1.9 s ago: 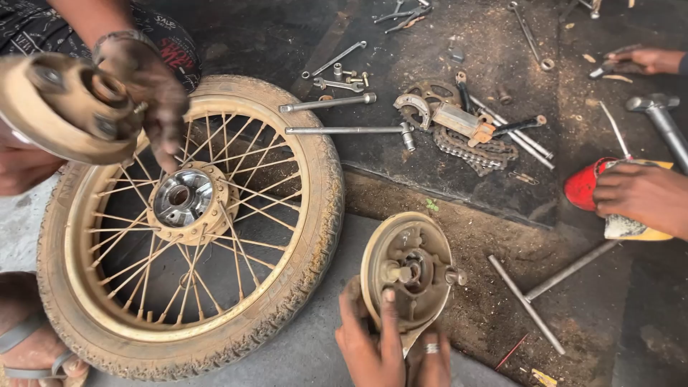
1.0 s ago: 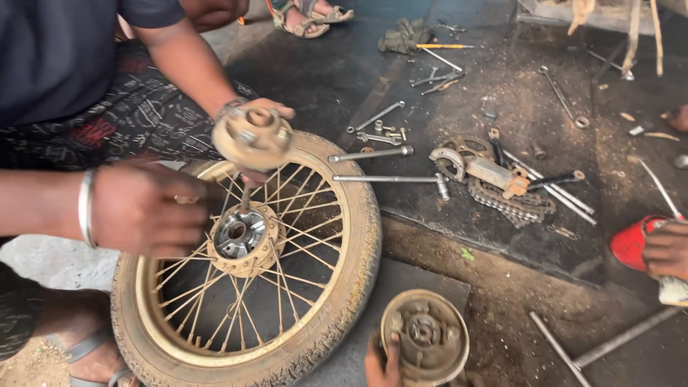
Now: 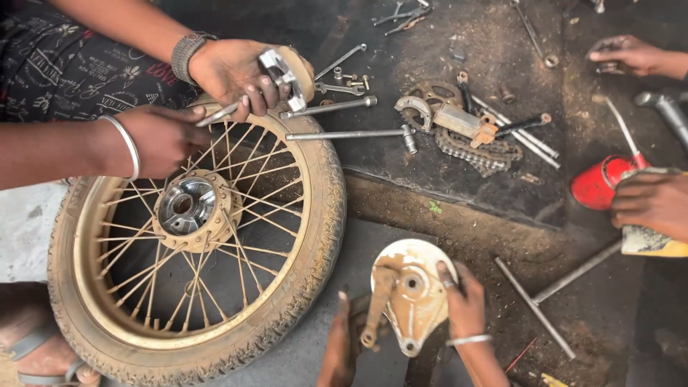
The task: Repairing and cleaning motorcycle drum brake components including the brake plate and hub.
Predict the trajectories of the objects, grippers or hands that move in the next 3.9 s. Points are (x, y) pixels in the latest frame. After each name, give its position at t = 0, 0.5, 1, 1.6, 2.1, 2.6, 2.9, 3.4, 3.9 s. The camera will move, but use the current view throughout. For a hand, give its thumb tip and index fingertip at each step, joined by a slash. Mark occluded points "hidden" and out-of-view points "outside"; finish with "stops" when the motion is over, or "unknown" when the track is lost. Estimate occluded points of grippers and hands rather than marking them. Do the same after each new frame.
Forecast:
round metal drum brake plate with lever: (412, 288) (404, 301) (398, 296) (396, 288) (396, 292) (401, 291) (394, 290) (398, 297) (399, 289)
left hand: (353, 292)/(371, 301) (388, 312)/(368, 309) (376, 305)/(356, 296) (374, 300)/(364, 298) (375, 296)/(369, 298) (372, 300)/(356, 295) (368, 304)/(363, 301) (369, 308)/(365, 317) (374, 297)/(372, 304)
right hand: (443, 266)/(440, 263) (422, 282)/(436, 270) (427, 281)/(433, 270) (432, 272)/(432, 259) (426, 276)/(428, 261) (431, 270)/(432, 256) stops

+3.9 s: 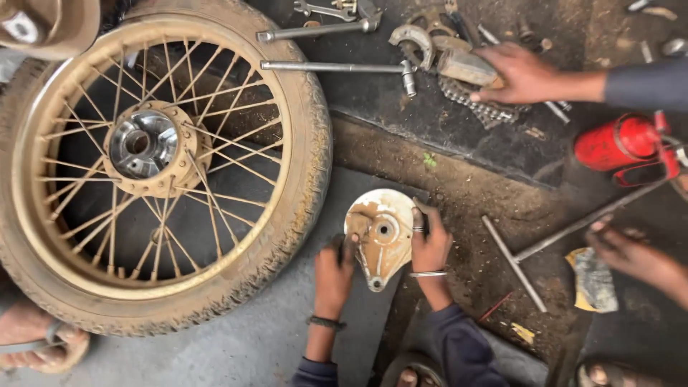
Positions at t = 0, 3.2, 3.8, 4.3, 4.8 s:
round metal drum brake plate with lever: (382, 231) (456, 221) (412, 216) (402, 213) (240, 191)
left hand: (355, 239)/(352, 245) (435, 295)/(407, 303) (357, 258)/(352, 281) (338, 250)/(342, 257) (190, 263)/(197, 272)
right hand: (416, 214)/(418, 205) (534, 169)/(491, 169) (508, 192)/(468, 175) (516, 184)/(460, 176) (562, 264)/(554, 251)

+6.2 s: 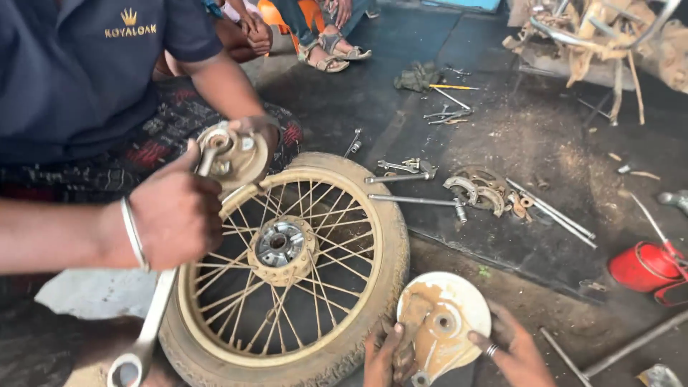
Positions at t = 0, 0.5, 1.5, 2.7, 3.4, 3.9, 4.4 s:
round metal drum brake plate with lever: (443, 320) (471, 339) (464, 340) (463, 347) stops
left hand: (402, 327)/(398, 329) (449, 342)/(428, 344) (443, 353)/(425, 338) (434, 353)/(422, 326) stops
right hand: (472, 335)/(482, 306) (497, 350)/(504, 320) (485, 347)/(494, 317) stops

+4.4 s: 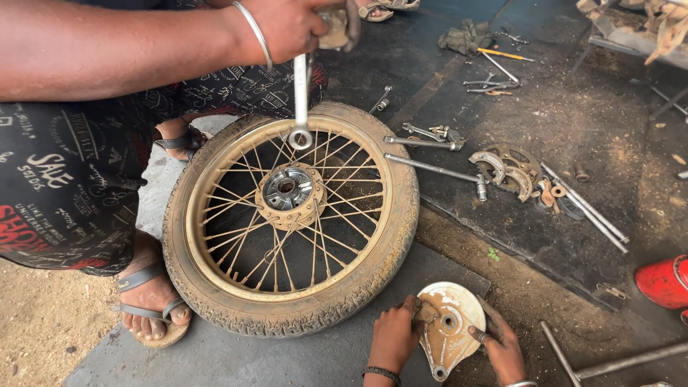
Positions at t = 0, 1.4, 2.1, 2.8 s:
round metal drum brake plate with lever: (450, 321) (450, 306) (442, 305) (458, 307)
red oil can with long spout: (664, 283) (664, 283) (664, 283) (679, 294)
left hand: (422, 327)/(413, 300) (439, 321)/(433, 290) (435, 321)/(420, 308) (439, 318)/(403, 293)
right hand: (471, 328)/(482, 302) (466, 295)/(476, 275) (489, 303)/(494, 287) outside

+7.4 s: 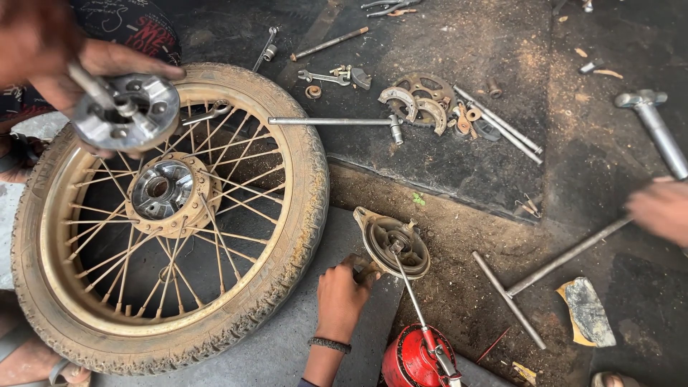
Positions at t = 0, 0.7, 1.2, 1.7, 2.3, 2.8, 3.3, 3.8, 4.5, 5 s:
red oil can with long spout: (418, 359) (411, 352) (420, 351) (424, 358) (414, 345) (399, 336) (404, 344) (414, 350) (429, 352) (430, 349)
left hand: (373, 279)/(366, 268) (373, 279)/(364, 268) (372, 277)/(364, 267) (377, 278)/(369, 285) (377, 278)/(368, 286) (379, 280)/(371, 289) (378, 279)/(372, 285) (379, 280)/(371, 290) stops
right hand: (679, 224)/(660, 214) (560, 204)/(545, 195) (566, 213)/(540, 207) (593, 179)/(566, 185) (584, 173)/(558, 172) (563, 164)/(543, 168) (557, 178)/(549, 180) (565, 184)/(546, 188) (564, 196)/(554, 192) (556, 198)/(535, 193)

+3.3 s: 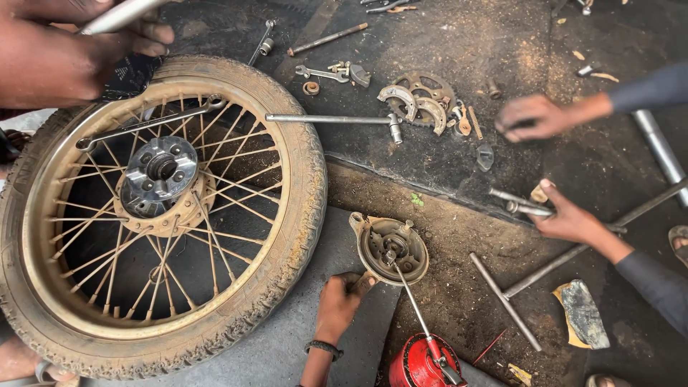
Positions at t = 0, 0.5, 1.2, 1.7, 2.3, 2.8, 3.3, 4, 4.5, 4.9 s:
round metal drum brake plate with lever: (392, 250) (393, 251) (392, 251) (391, 252) (385, 242) (413, 218) (384, 217) (345, 269) (361, 270) (357, 271)
red oil can with long spout: (423, 364) (428, 368) (439, 367) (441, 363) (487, 296) (478, 295) stops
left hand: (374, 282)/(368, 287) (375, 282)/(367, 293) (374, 282)/(367, 297) (372, 284)/(368, 293) (364, 277)/(360, 279) (388, 270)/(386, 264) (376, 308)/(379, 291) (292, 247)/(336, 243) (307, 250)/(329, 251) (310, 262)/(299, 249)
right hand: (552, 182)/(544, 185) (560, 188)/(541, 192) (558, 200)/(548, 196) (550, 202)/(529, 196) (536, 199)/(529, 195) (524, 191)/(509, 189) (449, 239)/(439, 230) (389, 327)/(400, 286) (522, 193)/(514, 191) (520, 191)/(516, 190)

